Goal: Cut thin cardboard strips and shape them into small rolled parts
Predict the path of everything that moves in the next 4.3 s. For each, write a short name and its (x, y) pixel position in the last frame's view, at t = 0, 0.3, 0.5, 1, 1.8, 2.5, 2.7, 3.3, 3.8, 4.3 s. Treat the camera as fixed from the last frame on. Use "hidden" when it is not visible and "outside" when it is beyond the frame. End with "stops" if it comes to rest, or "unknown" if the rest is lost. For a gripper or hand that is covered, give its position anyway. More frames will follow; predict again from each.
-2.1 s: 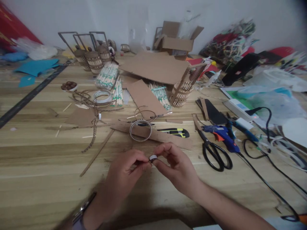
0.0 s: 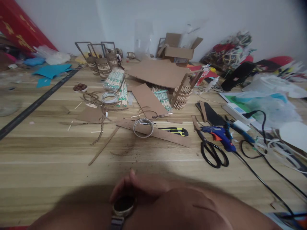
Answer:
small rolled cardboard strip with white tape: hidden hidden (142, 159) (152, 147) (151, 147) (151, 147) (151, 147) (152, 148) (150, 146) (152, 149)

